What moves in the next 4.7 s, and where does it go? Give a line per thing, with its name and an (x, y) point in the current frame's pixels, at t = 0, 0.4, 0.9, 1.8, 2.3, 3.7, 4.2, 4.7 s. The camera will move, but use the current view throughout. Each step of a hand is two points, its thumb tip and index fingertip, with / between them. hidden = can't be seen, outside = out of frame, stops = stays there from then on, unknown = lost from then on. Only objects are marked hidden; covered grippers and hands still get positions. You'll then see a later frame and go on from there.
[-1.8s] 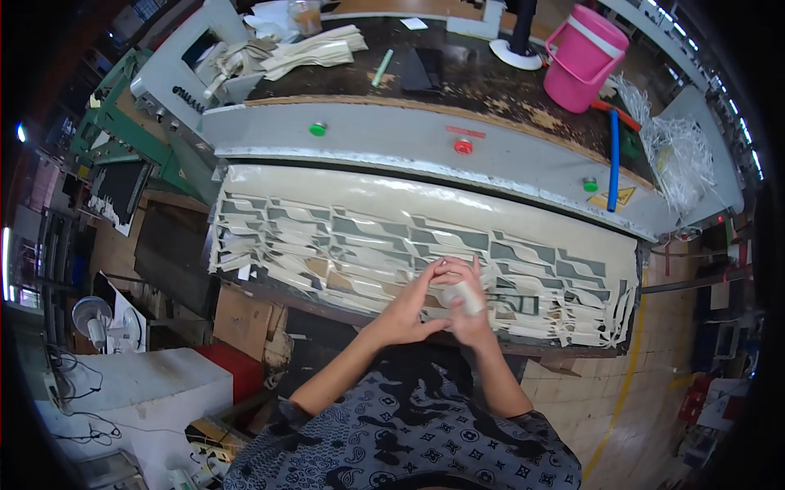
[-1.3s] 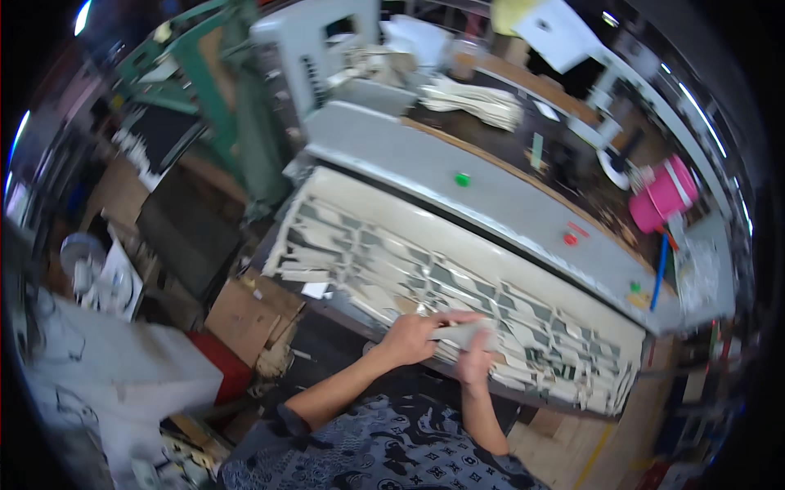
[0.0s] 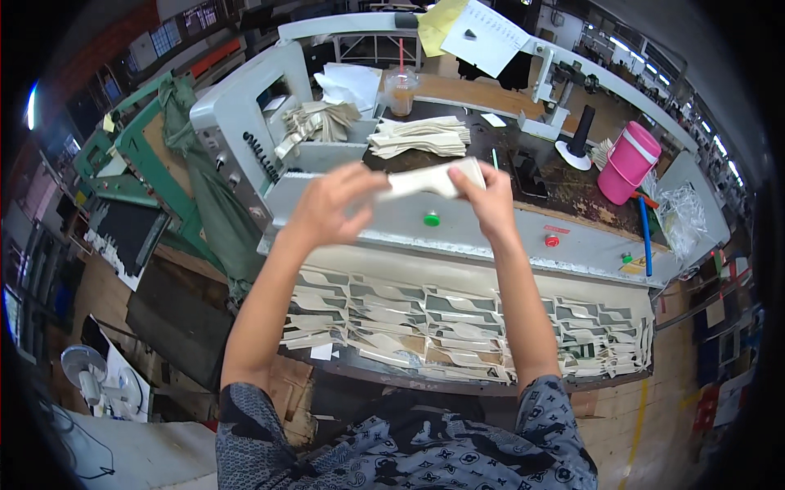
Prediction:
small stack of cream cut pieces: (426, 180) (419, 129) (420, 139) (420, 144) (420, 144) hidden hidden hidden
large glossy cream sheet with cutouts: (456, 314) (456, 314) (456, 314) (456, 314) (468, 337) (481, 337) (484, 333) (468, 337)
left hand: (362, 207)/(382, 186) (386, 141)/(398, 132) (405, 143)/(410, 137) (376, 335)/(370, 331) (364, 353)/(352, 363) (343, 274)/(347, 283) (359, 267)/(358, 270) (358, 274)/(355, 276)
right hand: (450, 171)/(450, 169) (439, 130)/(450, 117) (432, 156)/(432, 145) (432, 359)/(448, 344) (565, 363)/(568, 346) (623, 300)/(613, 307) (629, 290)/(618, 301) (626, 299)/(620, 308)

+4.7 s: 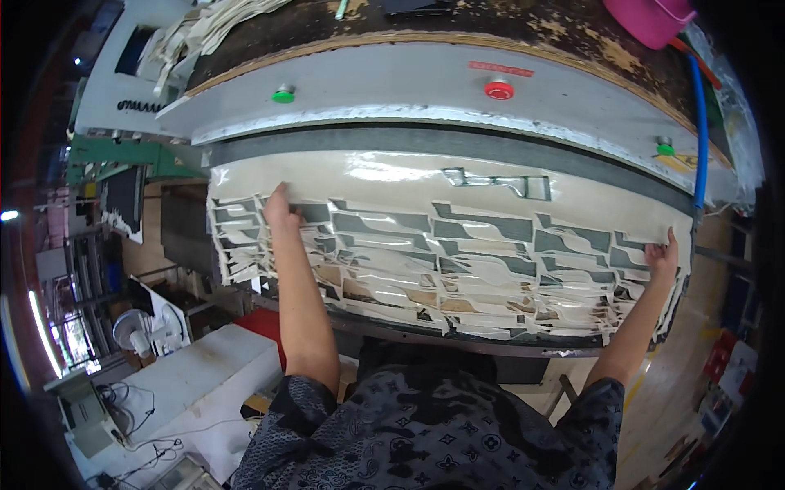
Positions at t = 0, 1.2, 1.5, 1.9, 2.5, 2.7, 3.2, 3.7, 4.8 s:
large glossy cream sheet with cutouts: (448, 239) (439, 261) (405, 256) (397, 257) (362, 269) (430, 247) (470, 262) (503, 258) (511, 269)
left hand: (279, 182)/(282, 184) (296, 223)/(294, 236) (233, 249)/(230, 259) (240, 281)/(243, 290) (200, 285)/(191, 273) (221, 305)/(206, 295) (353, 194)/(349, 173) (347, 182)/(343, 166) (476, 265)/(461, 244)
right hand: (669, 223)/(659, 232) (655, 262)/(653, 272) (649, 307)/(657, 319) (579, 307)/(594, 315) (627, 333)/(630, 337) (612, 347)/(619, 351) (641, 228)/(648, 216) (637, 220)/(645, 210) (578, 293)/(589, 268)

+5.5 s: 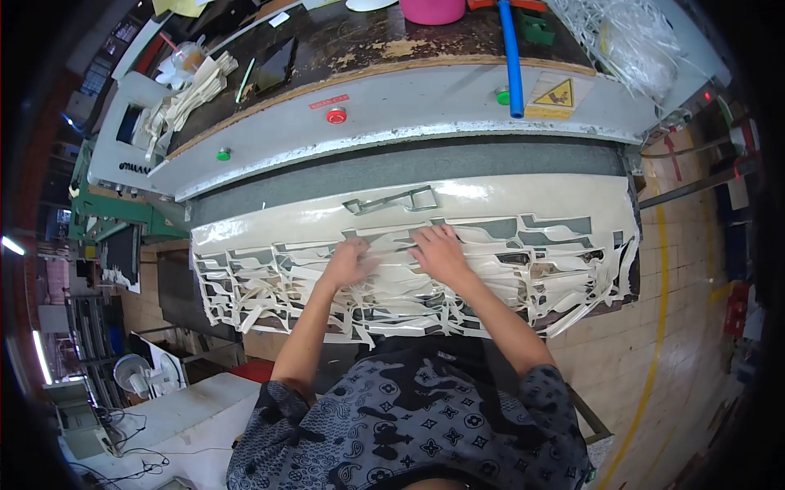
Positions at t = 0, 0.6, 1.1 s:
large glossy cream sheet with cutouts: (405, 255) (406, 251) (426, 251)
left hand: (374, 258)/(368, 250) (381, 244)/(378, 236) (396, 258)/(391, 258)
right hand: (411, 255)/(414, 239) (412, 253)/(413, 252) (511, 236)/(526, 219)

